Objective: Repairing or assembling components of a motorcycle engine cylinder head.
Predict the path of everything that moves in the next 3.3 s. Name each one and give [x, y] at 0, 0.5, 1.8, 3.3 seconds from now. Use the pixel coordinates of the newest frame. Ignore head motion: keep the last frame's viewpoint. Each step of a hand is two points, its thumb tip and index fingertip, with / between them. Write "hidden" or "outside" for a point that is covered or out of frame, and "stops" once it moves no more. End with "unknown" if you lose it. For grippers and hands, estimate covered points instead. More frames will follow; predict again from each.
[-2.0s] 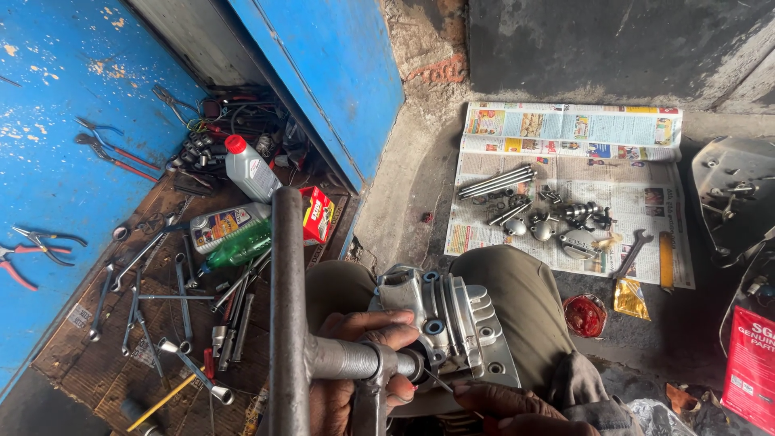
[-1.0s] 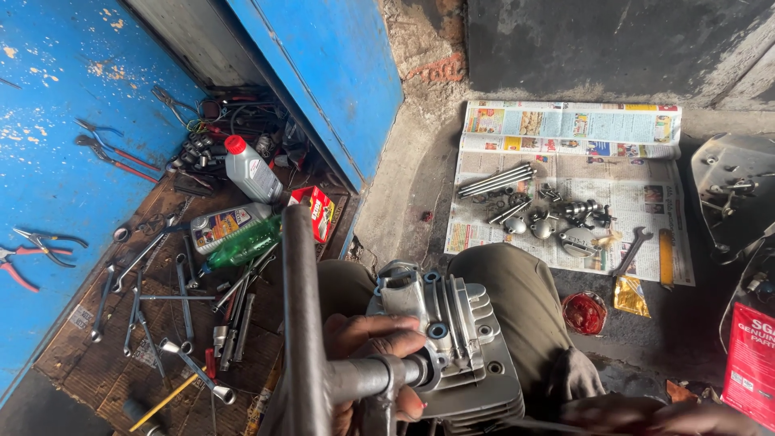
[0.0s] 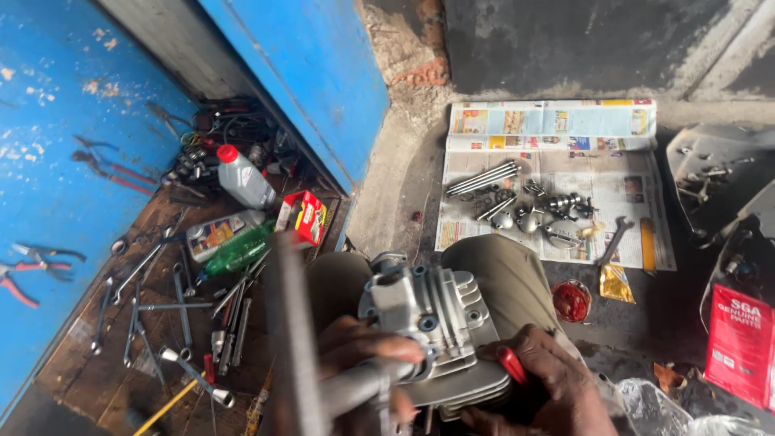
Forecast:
silver finned cylinder head: [436, 335] [432, 341] [447, 347] [453, 342]
T-handle valve spring compressor: [349, 390] [339, 397] hidden [366, 378]
left hand: [405, 402]/[389, 377] outside/[275, 410] unknown
right hand: [480, 402]/[490, 361] [470, 420]/[478, 369] [474, 425]/[484, 367] [480, 417]/[483, 357]

